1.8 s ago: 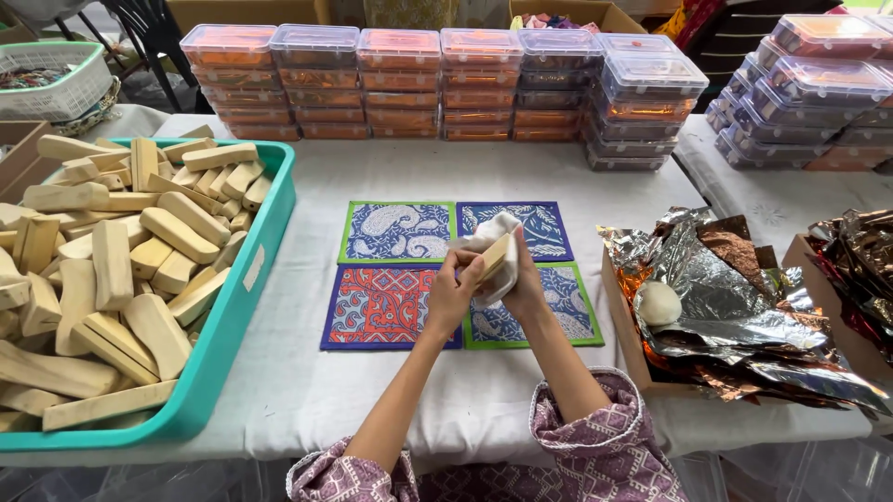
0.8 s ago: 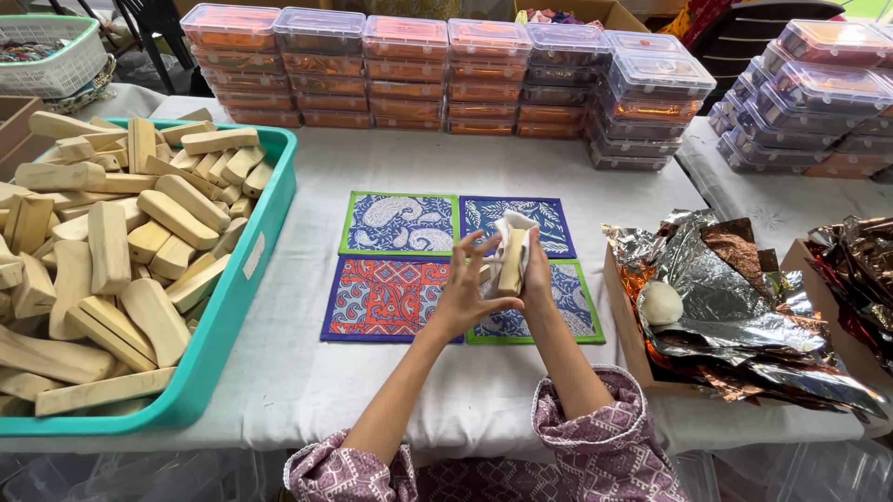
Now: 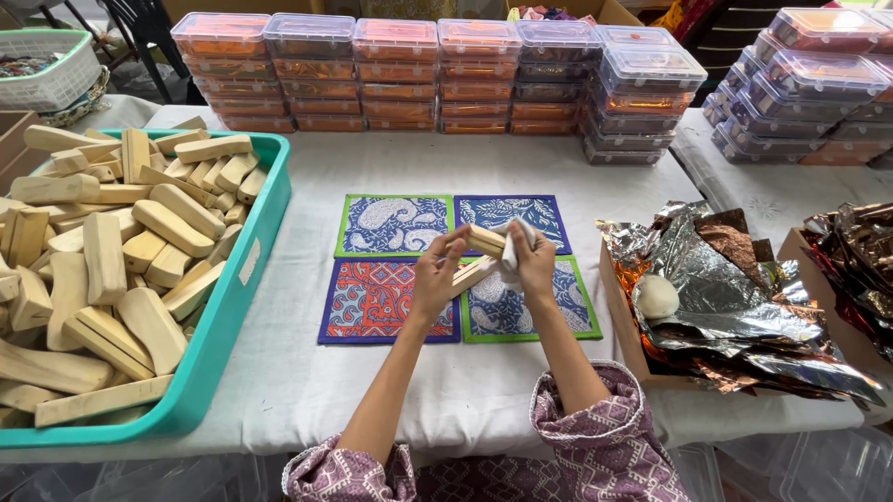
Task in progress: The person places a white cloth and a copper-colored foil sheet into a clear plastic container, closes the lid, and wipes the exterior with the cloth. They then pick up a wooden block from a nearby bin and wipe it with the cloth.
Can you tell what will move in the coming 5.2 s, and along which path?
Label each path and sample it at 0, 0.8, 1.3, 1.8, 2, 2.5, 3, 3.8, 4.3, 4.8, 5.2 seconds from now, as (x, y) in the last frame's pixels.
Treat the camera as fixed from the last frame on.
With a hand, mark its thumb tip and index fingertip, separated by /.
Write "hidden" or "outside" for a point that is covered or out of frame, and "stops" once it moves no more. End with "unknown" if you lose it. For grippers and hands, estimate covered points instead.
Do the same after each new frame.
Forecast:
white cloth: (515, 245) (485, 270) (521, 235) (482, 272) (507, 251) (485, 265) (516, 245) (483, 273) (508, 238) (480, 277) (517, 236)
pale wooden block: (484, 240) (456, 236) (512, 266) (454, 241) (478, 252) (475, 235) (486, 256) (447, 246) (505, 273) (448, 248) (509, 269)
left hand: (470, 251)/(464, 226) (479, 264)/(423, 209) (510, 292)/(490, 236) (480, 262)/(434, 210) (460, 246)/(456, 229) (499, 285)/(448, 219) (481, 263)/(467, 232) (472, 264)/(417, 210) (509, 300)/(491, 246) (475, 270)/(427, 216) (498, 283)/(493, 252)
right hand: (515, 225)/(505, 231) (484, 236)/(475, 238) (544, 222)/(527, 223) (478, 240)/(468, 237) (510, 227)/(501, 228) (492, 234)/(485, 227) (518, 224)/(512, 227) (477, 246)/(471, 244) (516, 227)/(510, 222) (473, 251)/(467, 243) (529, 225)/(521, 222)

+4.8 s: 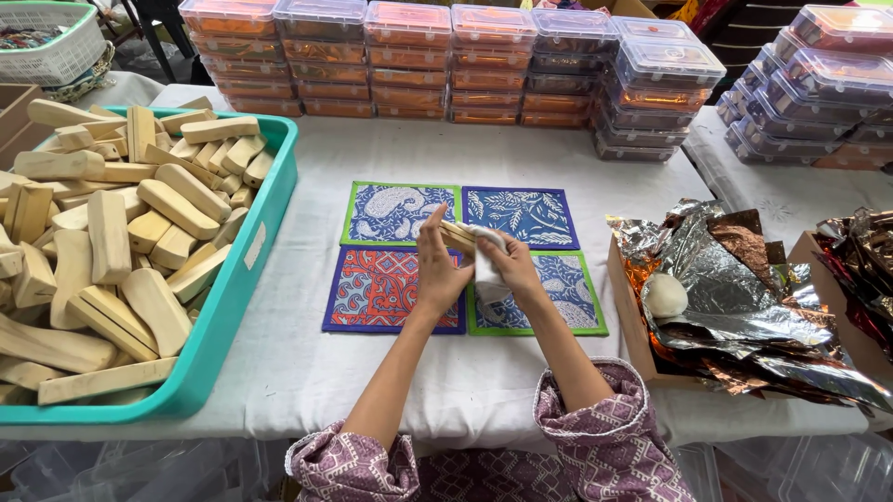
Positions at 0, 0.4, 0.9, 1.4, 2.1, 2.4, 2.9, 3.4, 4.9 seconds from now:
white cloth: (488, 268) (527, 228) (504, 246) (522, 229) (535, 232) (506, 240) (515, 247) (492, 266) (521, 251)
pale wooden block: (459, 237) (520, 260) (502, 212) (514, 201) (491, 238) stops
pale wooden block: (482, 262) (482, 262) (482, 262) (470, 258) (434, 241) (468, 227) (521, 250) (495, 218) (494, 248)
left hand: (484, 260)/(439, 203) (508, 273)/(503, 242) (500, 269)/(466, 212) (465, 263)/(460, 235) (442, 257)/(426, 231) (471, 239)/(455, 218) (513, 278)/(494, 225) (489, 259)/(450, 203) (481, 246)/(463, 216)
right hand: (483, 240)/(476, 233) (540, 216)/(531, 214) (506, 223)/(504, 211) (524, 218)/(522, 207) (566, 213)/(539, 198) (531, 217)/(501, 212) (547, 216)/(512, 216) (509, 224)/(490, 232) (526, 221)/(517, 229)

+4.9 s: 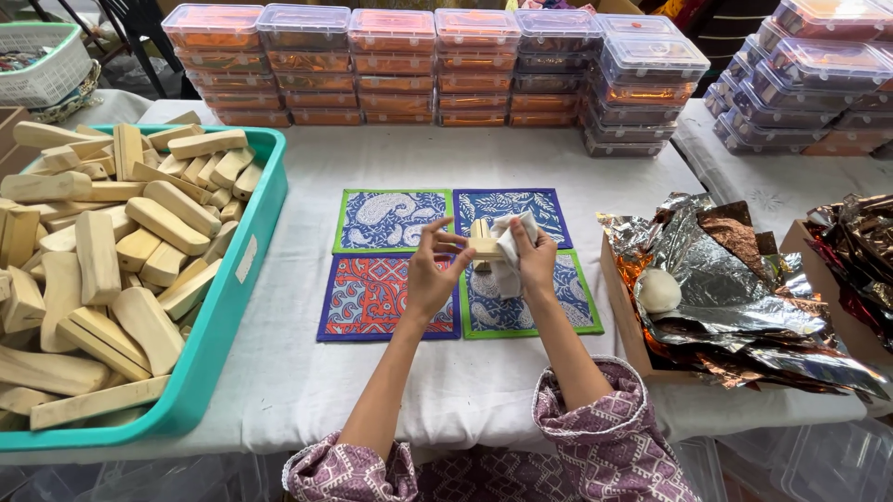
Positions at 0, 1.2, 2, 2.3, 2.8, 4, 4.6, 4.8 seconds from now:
white cloth: (512, 251) (511, 238) (481, 258) (483, 223) (466, 253) (474, 253) (528, 219) (533, 229)
pale wooden block: (480, 234) (480, 234) (442, 251) (443, 250) (441, 248) (443, 254) (448, 247) (447, 222)
pale wooden block: (483, 250) (480, 249) (466, 241) (470, 263) hidden (448, 231) (491, 260) (491, 260)
left hand: (471, 248)/(451, 219) (483, 259)/(469, 232) (446, 253)/(439, 248) (453, 257)/(438, 242) (450, 253)/(444, 239) (480, 270)/(431, 210) (448, 268)/(434, 235) (448, 247)/(432, 224)
right hand: (516, 221)/(508, 229) (518, 218)/(511, 224) (489, 256)/(479, 238) (479, 240)/(489, 212) (474, 274)/(466, 244) (471, 246)/(466, 232) (542, 212)/(531, 213) (569, 214)/(548, 201)

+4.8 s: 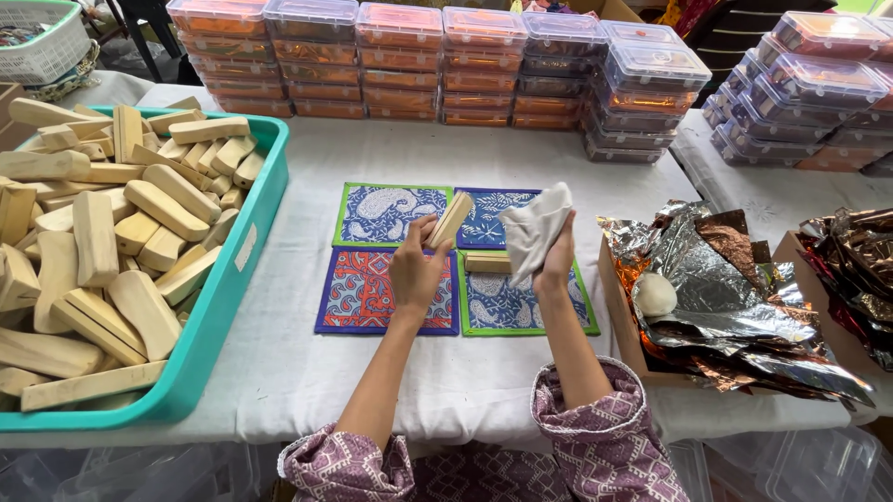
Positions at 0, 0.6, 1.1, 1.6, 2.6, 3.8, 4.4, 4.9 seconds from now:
white cloth: (534, 231) (491, 270) (482, 230) (574, 225) (584, 240) stops
pale wooden block: (449, 222) (489, 234) (463, 227) (444, 226) (421, 216) (476, 260) stops
pale wooden block: (490, 262) (490, 262) (490, 262) (490, 262) (507, 239) (476, 252) stops
left hand: (450, 247)/(434, 223) (497, 271)/(477, 225) (481, 255)/(457, 225) (459, 239)/(441, 226) (436, 228)/(419, 220) (462, 274)/(458, 245) (452, 269)/(453, 242) (451, 267)/(453, 237)
right hand: (569, 217)/(548, 204) (499, 229)/(497, 217) (483, 240)/(497, 222) (530, 247)/(555, 216) (505, 229)/(508, 221) (487, 278)/(489, 249) (489, 271)/(487, 243) (491, 271)/(489, 243)

